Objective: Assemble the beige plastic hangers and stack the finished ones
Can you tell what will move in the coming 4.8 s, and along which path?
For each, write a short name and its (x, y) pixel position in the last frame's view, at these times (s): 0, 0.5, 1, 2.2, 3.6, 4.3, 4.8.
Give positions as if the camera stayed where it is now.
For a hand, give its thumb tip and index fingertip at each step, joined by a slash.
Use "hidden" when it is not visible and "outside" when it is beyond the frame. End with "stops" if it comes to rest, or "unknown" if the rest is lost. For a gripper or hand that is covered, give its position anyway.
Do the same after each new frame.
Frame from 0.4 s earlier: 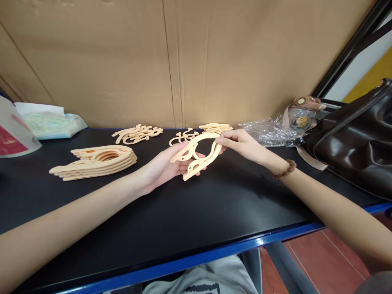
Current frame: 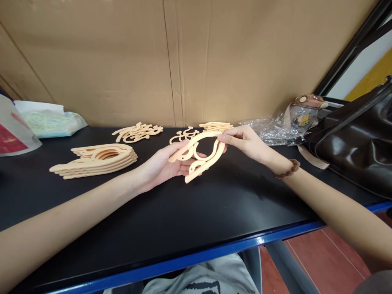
beige folding plastic hanger: (201, 153) (202, 155) (205, 157) hidden hidden (97, 154) (117, 140)
left hand: (190, 140)/(205, 155) (191, 146)/(209, 167) (210, 171)/(206, 155) unknown
right hand: (218, 136)/(224, 152) (219, 138)/(223, 146) (232, 115)/(216, 131) (213, 152)/(213, 153) (212, 155)/(212, 156) stops

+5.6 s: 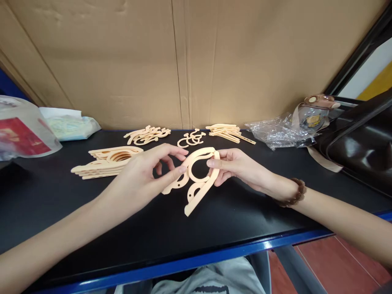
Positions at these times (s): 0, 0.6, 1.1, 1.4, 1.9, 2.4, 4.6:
beige folding plastic hanger: (196, 173) (194, 174) (193, 172) (192, 170) (193, 168) (138, 142) (111, 155)
left hand: (188, 165)/(188, 157) (194, 174)/(184, 182) (194, 173)/(192, 165) (192, 168)/(193, 160) (200, 192)/(185, 156) (144, 155)/(141, 135) (111, 151)/(119, 142)
right hand: (206, 164)/(208, 172) (205, 170)/(205, 170) (205, 170)/(204, 168) (205, 171)/(207, 167) (204, 171)/(207, 167) (206, 159)/(202, 160) (206, 168)/(203, 171)

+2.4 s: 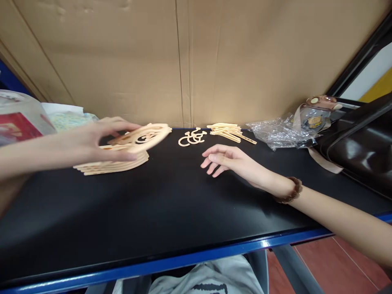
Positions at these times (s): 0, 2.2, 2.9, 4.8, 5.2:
beige folding plastic hanger: (140, 139) (112, 151) stops
left hand: (145, 152)/(143, 132) (113, 148)/(120, 139) (112, 148)/(118, 140) (117, 135)/(119, 138) (131, 129)/(132, 126)
right hand: (207, 157)/(203, 158) (206, 166)/(204, 169) (207, 167)/(203, 170) stops

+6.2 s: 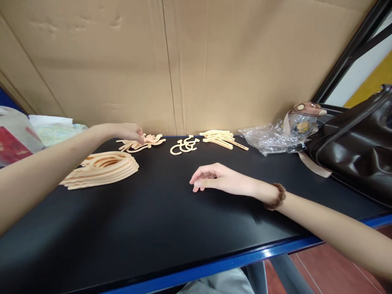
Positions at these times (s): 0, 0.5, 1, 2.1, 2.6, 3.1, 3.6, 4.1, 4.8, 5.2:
pair of beige branched hanger end pieces: hidden (137, 138) hidden (209, 195) stops
beige plastic hanger hook: (176, 149) (176, 149) hidden (176, 149) (176, 149) (176, 151) (175, 158) (189, 170) (190, 187) (190, 187)
curved beige slotted hanger arm: hidden hidden hidden hidden hidden (215, 147) (215, 148) (212, 161) (204, 171) (199, 173)
curved beige slotted hanger arm: hidden hidden hidden hidden hidden (215, 144) (215, 146) (211, 158) (205, 167) (202, 161)
left hand: (153, 136)/(139, 137) (146, 134)/(141, 135) (172, 146)/(189, 142) (180, 168)/(185, 157) (181, 169)/(181, 157) (182, 169)/(179, 158) (184, 174)/(185, 164) (196, 183)/(196, 183) (190, 173)/(195, 171) (182, 159)/(185, 160)
right hand: (194, 184)/(191, 187) (195, 184)/(191, 186) (205, 161)/(205, 165) (229, 145)/(231, 145) (227, 149)/(227, 149) (229, 149)/(230, 152) (228, 152)/(228, 153) (225, 161)/(220, 155) (219, 176)/(215, 172) (215, 167)/(218, 167)

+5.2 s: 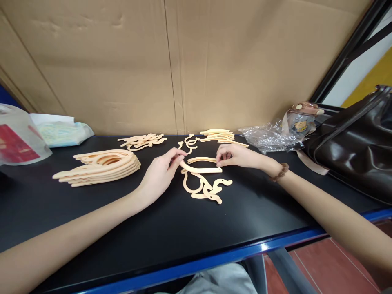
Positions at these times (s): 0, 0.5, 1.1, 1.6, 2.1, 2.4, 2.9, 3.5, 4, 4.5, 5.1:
beige plastic hanger hook: (192, 182) (192, 182) (192, 182) (192, 182) (186, 184) (176, 178) (174, 173) (170, 192) stops
curved beige slotted hanger arm: (200, 171) (201, 171) (197, 175) (197, 173) (196, 170) (200, 168) (201, 162) (197, 168) (198, 166) stops
curved beige slotted hanger arm: (203, 159) (202, 161) (202, 162) (197, 167) (197, 166) (200, 163) (201, 160) (197, 165) (198, 163) stops
left hand: (183, 157)/(187, 158) (184, 153)/(185, 165) (189, 181)/(191, 173) (189, 174)/(189, 168) (185, 180)/(191, 155) (173, 175)/(185, 156) (175, 175)/(184, 156) (188, 171)/(187, 166) (187, 167)/(186, 167) stops
right hand: (216, 165)/(218, 165) (216, 159)/(214, 162) (214, 161)/(212, 162) (209, 168)/(201, 166) (212, 168)/(206, 163) (215, 165)/(209, 159) (217, 162)/(211, 159) (211, 168)/(204, 162) (213, 163)/(207, 158) (212, 162)/(207, 160) (212, 161)/(209, 162)

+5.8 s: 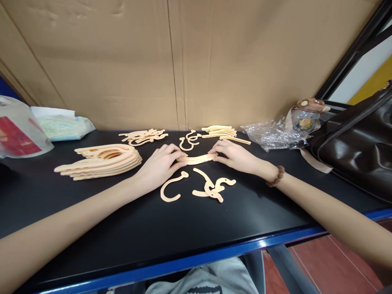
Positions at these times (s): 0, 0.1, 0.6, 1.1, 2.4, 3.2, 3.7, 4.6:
beige plastic hanger hook: (171, 187) (171, 187) (171, 187) (171, 187) (193, 184) (215, 133) (212, 136) (206, 148)
curved beige slotted hanger arm: (198, 161) (198, 160) (197, 161) (197, 161) (193, 165) (198, 162) (178, 180) (172, 180)
left hand: (187, 162)/(187, 159) (187, 162)/(186, 156) (186, 163)/(184, 155) (186, 162)/(185, 155) (199, 172)/(193, 178) (185, 166)/(185, 165) (186, 166)/(176, 168) (205, 177)/(184, 187)
right hand: (213, 157)/(209, 158) (213, 157)/(208, 157) (213, 157)/(208, 156) (213, 158)/(208, 156) (200, 175)/(193, 165) (222, 138)/(218, 142) (219, 139)/(217, 144) (208, 157)/(208, 151)

